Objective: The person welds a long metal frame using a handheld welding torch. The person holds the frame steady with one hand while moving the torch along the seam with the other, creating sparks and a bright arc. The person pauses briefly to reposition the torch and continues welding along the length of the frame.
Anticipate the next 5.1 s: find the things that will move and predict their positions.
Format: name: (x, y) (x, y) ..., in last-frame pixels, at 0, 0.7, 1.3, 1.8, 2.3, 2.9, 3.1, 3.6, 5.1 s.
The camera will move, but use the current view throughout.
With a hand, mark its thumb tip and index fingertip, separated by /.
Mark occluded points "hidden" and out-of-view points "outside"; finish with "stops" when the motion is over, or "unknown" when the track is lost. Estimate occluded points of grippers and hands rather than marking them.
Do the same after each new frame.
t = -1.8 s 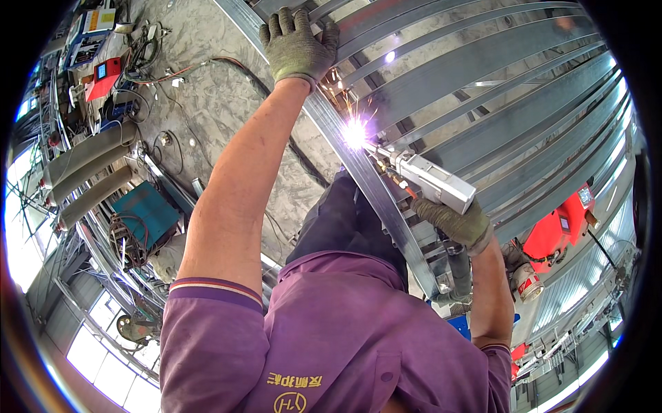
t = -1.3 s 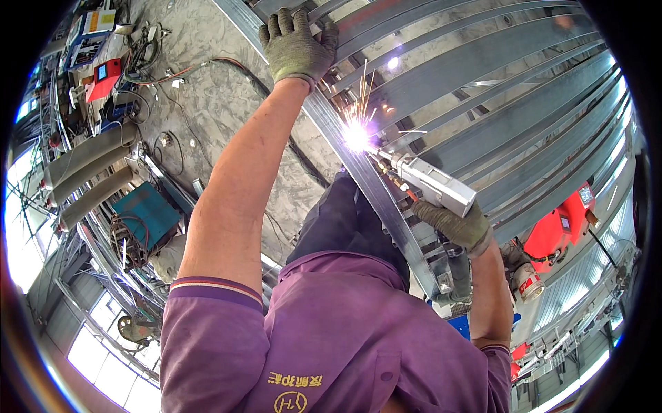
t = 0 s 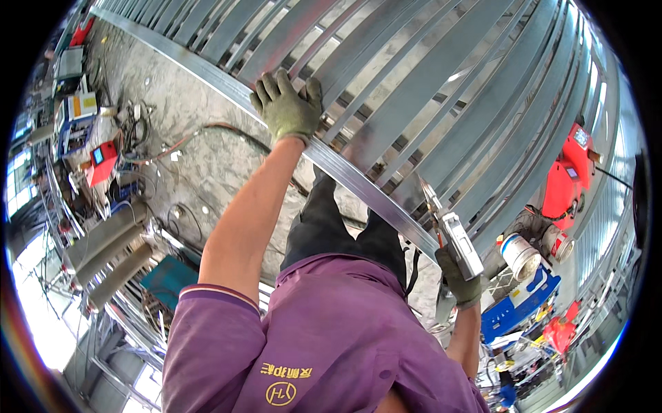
silver handheld laser welding torch: (455, 237) (435, 184) (401, 156) (397, 156) (396, 159) (398, 161) (398, 161) (400, 161) (360, 122)
left hand: (313, 81)/(279, 71) (248, 42)/(228, 38) (245, 47)/(228, 44) stops
right hand: (438, 256)/(442, 249) (416, 224)/(420, 196) (399, 188)/(399, 169) (396, 184)/(395, 168) (396, 188)/(394, 169) (398, 188)/(395, 170) (399, 188)/(395, 170) (400, 186)/(397, 171) (355, 151)/(356, 131)

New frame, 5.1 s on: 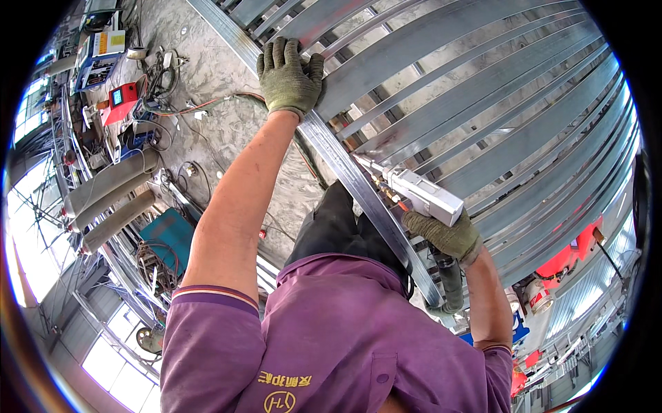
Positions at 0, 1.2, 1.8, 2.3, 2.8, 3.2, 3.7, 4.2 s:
silver handheld laser welding torch: (419, 191) (416, 193) (417, 197) (419, 199) (421, 202) (421, 203) (423, 207) (412, 208)
right hand: (406, 222)/(410, 194) (403, 224)/(406, 196) (405, 225)/(408, 200) (406, 229)/(409, 201) (407, 232)/(410, 203) (408, 233)/(411, 205) (410, 236)/(413, 211) (405, 240)/(406, 217)

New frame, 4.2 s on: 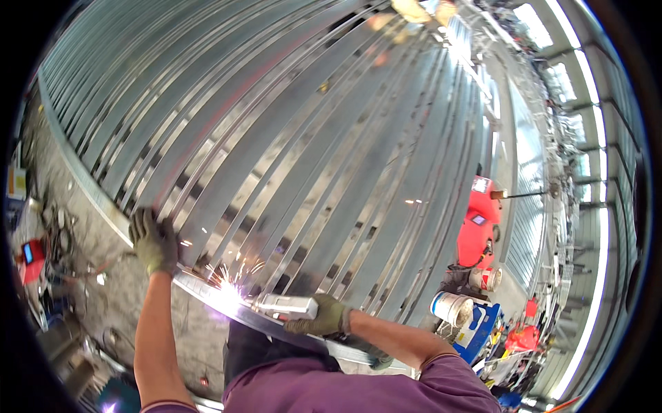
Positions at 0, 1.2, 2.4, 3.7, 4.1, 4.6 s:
silver handheld laser welding torch: (283, 305) (283, 307) (301, 307) (321, 307) (270, 266) (261, 279)
right hand: (291, 330)/(284, 313) (287, 332)/(287, 314) (303, 333)/(297, 315) (319, 332)/(315, 317) (267, 297)/(265, 278) (260, 306)/(255, 286)

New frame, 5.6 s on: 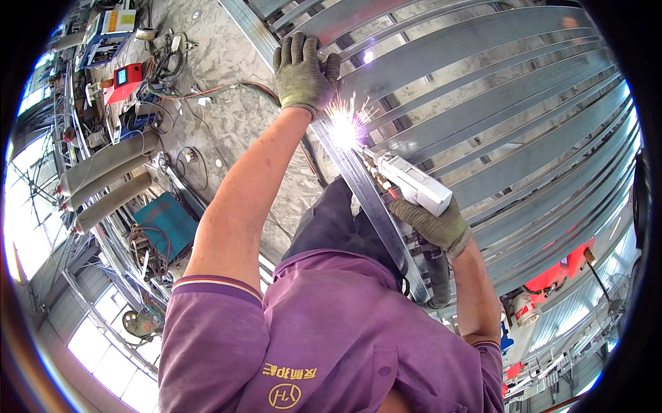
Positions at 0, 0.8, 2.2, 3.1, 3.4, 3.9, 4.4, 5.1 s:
silver handheld laser welding torch: (410, 182) (412, 187) (448, 188) (411, 135) (401, 132) (393, 134) stops
left hand: (335, 59)/(315, 39) (335, 58)/(315, 39) (289, 7)/outside (293, 6)/(272, 0) (293, 4)/(276, 3) (295, 7)/(274, 1) (297, 8)/outside (296, 7)/outside
right hand: (393, 209)/(397, 182) (396, 213)/(399, 186) (423, 209)/(425, 203) (390, 162)/(394, 146) (382, 162)/(388, 141) (374, 164)/(382, 137) stops

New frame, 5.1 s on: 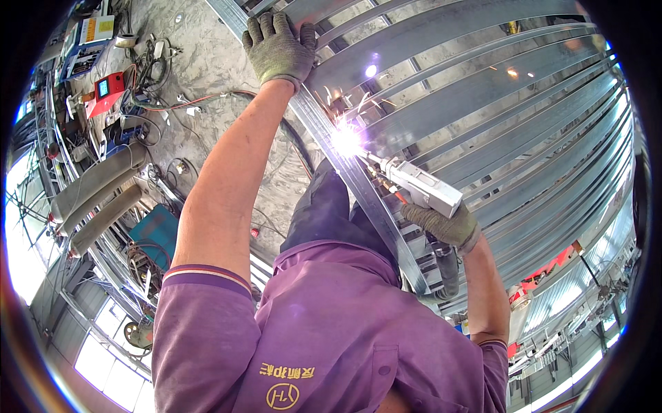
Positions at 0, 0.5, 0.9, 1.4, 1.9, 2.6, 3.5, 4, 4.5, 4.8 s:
silver handheld laser welding torch: (418, 184) (419, 186) (420, 188) (421, 189) (422, 192) (423, 196) (425, 200) (427, 202) stops
right hand: (406, 214)/(406, 182) (407, 218)/(407, 186) (407, 218)/(408, 187) (407, 220)/(409, 190) (409, 222)/(410, 192) (409, 225)/(412, 196) (413, 230)/(415, 202) (414, 231)/(416, 203) (415, 234)/(417, 206) (415, 235)/(417, 209)

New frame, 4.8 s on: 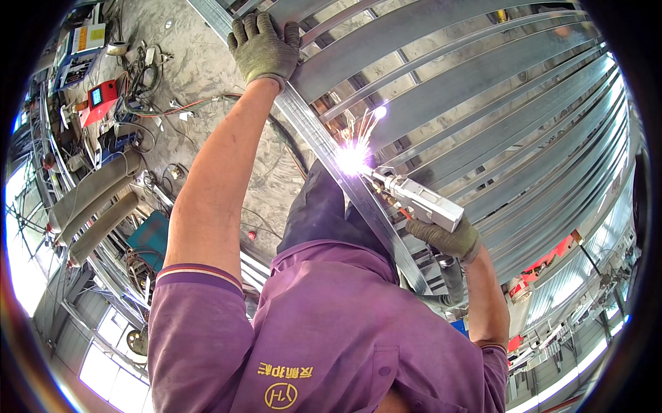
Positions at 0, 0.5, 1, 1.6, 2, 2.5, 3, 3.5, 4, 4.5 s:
silver handheld laser welding torch: (421, 200) (422, 205) (406, 162) (394, 162) (395, 164) (395, 165) (397, 168) (399, 171) (401, 130) (368, 116)
left hand: (296, 26)/(267, 15) (296, 26)/(268, 15) (296, 28)/(269, 14) (255, 6)/(230, 3) stops
right hand: (409, 230)/(410, 204) (409, 233)/(412, 206) (388, 189)/(393, 162) (382, 194)/(384, 161) (381, 194)/(383, 163) (381, 196)/(384, 170) (383, 197)/(386, 171) (385, 201)/(390, 175) (379, 164)/(383, 139) (352, 148)/(357, 120)

